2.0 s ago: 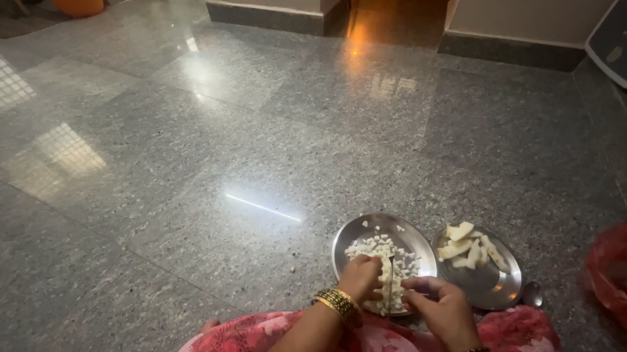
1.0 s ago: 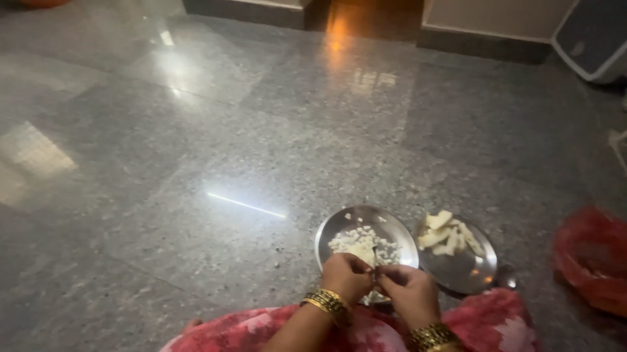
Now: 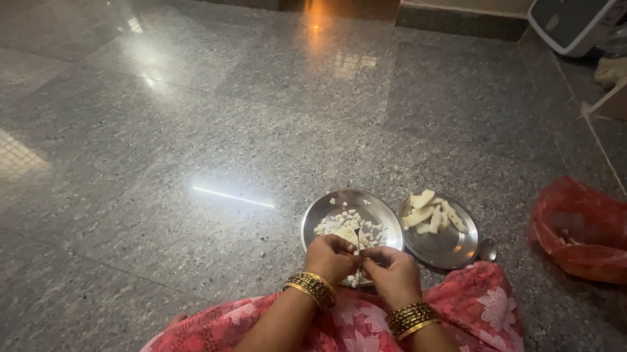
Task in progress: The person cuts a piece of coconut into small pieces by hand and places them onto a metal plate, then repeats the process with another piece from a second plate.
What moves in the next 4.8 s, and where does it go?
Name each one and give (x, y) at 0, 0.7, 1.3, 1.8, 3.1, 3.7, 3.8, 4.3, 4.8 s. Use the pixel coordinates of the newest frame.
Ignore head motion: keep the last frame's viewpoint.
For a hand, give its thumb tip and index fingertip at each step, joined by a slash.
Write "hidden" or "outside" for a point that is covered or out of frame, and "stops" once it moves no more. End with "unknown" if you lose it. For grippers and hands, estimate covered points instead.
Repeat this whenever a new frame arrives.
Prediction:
long white coconut slice: (417, 217) (417, 217) (417, 217) (417, 217) (422, 216) (373, 270) (370, 271) (370, 266) (372, 271)
left hand: (361, 258)/(353, 254) (362, 255)/(356, 240) (355, 248)/(352, 243) (349, 241)/(352, 241) (348, 238)/(340, 232) (369, 261)/(364, 254) (369, 264)/(363, 255) (369, 259)/(362, 251) (367, 258)/(363, 253)
right hand: (366, 262)/(364, 256) (366, 256)/(366, 254) (363, 260)/(363, 256) (385, 251)/(388, 247) (426, 225)/(424, 212) (373, 270)/(370, 262) (368, 270)/(366, 262) (374, 261)/(375, 253) (376, 260)/(377, 255)

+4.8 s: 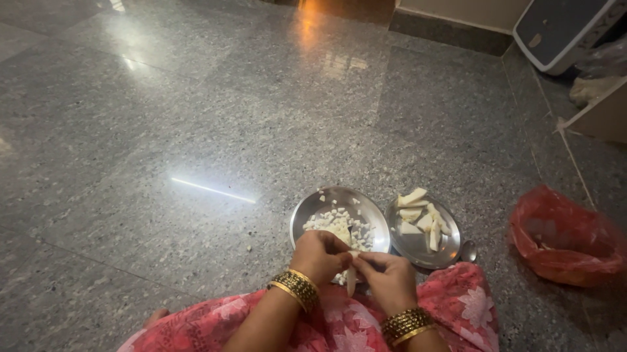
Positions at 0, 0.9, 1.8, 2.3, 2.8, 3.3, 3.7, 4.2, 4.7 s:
long white coconut slice: (352, 272) (351, 267) (353, 269) (355, 265) (353, 262) (355, 255) (355, 255) (354, 254) (360, 253)
right hand: (357, 260)/(358, 256) (354, 264)/(352, 260) (357, 255)/(357, 251) (359, 267)/(353, 261) (360, 261)/(356, 256) (360, 254)/(359, 246) (360, 252)/(359, 243) (359, 252)/(356, 247) (365, 254)/(363, 242)

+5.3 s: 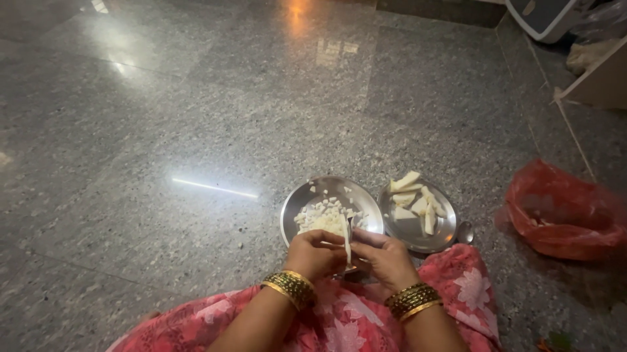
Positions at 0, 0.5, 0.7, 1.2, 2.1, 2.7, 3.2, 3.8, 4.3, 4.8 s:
long white coconut slice: (348, 244) (349, 242) (349, 238) (349, 243) (340, 247) (350, 263) (368, 241) (362, 234) stops
left hand: (347, 249)/(344, 245) (346, 246)/(346, 243) (345, 243)/(346, 240) (344, 244)/(345, 242) (341, 248)/(336, 230) (347, 264)/(341, 256) (340, 264)/(334, 250) (340, 257)/(331, 248) (344, 252)/(333, 250) (344, 255)/(332, 254)
right hand: (354, 244)/(351, 232) (354, 246)/(354, 231) (356, 244)/(355, 229) (354, 245)/(353, 232) (346, 267)/(343, 240) (351, 283)/(345, 254) (367, 238)/(368, 241) (350, 239)/(355, 226) (350, 239)/(358, 227) (353, 241)/(364, 231)

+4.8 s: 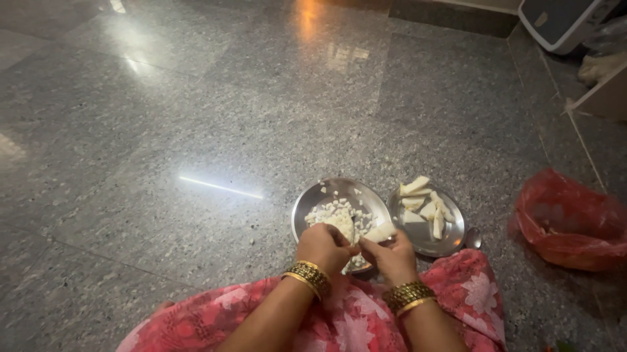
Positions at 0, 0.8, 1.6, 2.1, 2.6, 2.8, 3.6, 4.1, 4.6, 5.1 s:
long white coconut slice: (376, 235) (354, 257) (352, 254) (352, 254) (353, 256) (352, 257) (350, 258) (352, 236) (352, 239) (353, 248)
left hand: (354, 254)/(343, 252) (351, 253)/(343, 243) (350, 248)/(344, 238) (353, 249)/(343, 240) (352, 247)/(343, 241) (352, 246)/(343, 241) (344, 261)/(337, 260) (349, 236)/(346, 233) (351, 240)/(345, 236) (350, 263)/(348, 250)
right hand: (363, 240)/(373, 231) (353, 261)/(354, 253) (357, 251)/(355, 238) (356, 245)/(357, 231) (355, 242)/(358, 232) (354, 243)/(358, 234) (356, 258)/(356, 244) (359, 238)/(362, 225) (358, 243)/(360, 230) (361, 252)/(358, 243)

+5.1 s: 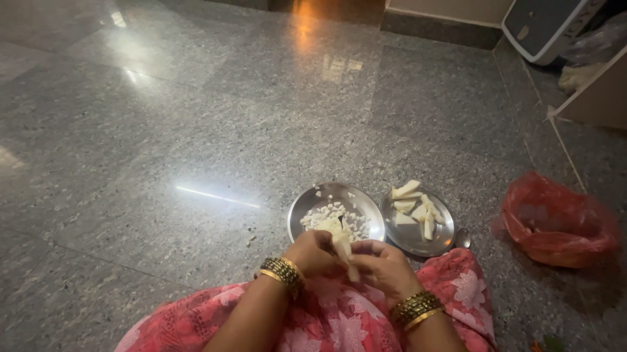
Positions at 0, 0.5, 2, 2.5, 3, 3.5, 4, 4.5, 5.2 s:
long white coconut slice: (345, 252) (356, 246) stops
left hand: (342, 267)/(340, 254) (341, 253)/(339, 240) (346, 249)/(336, 244) (347, 251)/(339, 242) (345, 251)/(337, 247) (345, 252)/(338, 243) (344, 254)/(336, 245) (346, 252)/(339, 239) (342, 252)/(334, 241)

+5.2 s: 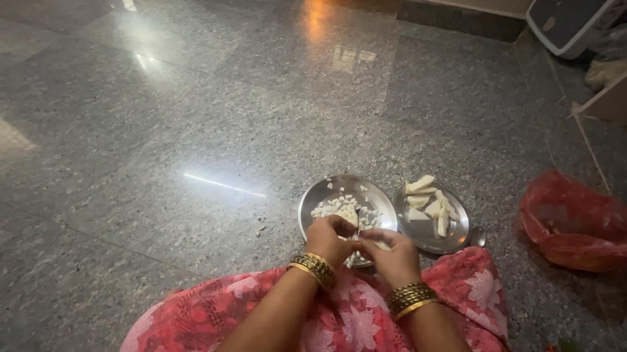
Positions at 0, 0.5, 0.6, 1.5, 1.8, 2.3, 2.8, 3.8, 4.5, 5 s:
left hand: (358, 245)/(349, 233) (360, 244)/(352, 234) (359, 243)/(351, 234) (359, 242)/(354, 234) (360, 243)/(353, 237) (356, 249)/(349, 240) (361, 248)/(354, 232) (361, 247)/(350, 235) (357, 241)/(351, 231) (355, 229)/(354, 229)

